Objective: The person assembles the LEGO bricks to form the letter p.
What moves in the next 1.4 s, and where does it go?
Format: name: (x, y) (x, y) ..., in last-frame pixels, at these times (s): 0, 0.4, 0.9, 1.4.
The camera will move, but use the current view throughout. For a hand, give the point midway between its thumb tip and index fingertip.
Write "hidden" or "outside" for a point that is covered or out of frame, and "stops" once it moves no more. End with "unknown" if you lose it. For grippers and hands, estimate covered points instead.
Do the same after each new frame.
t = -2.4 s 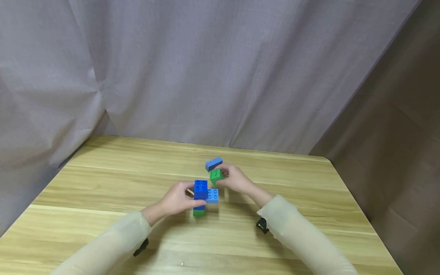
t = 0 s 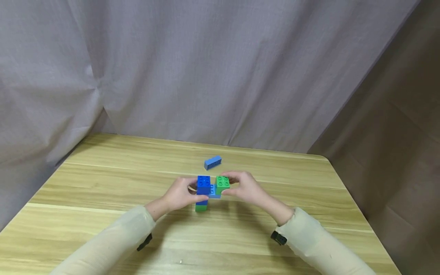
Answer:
right hand: (228, 184) (227, 184) (227, 186) (231, 173)

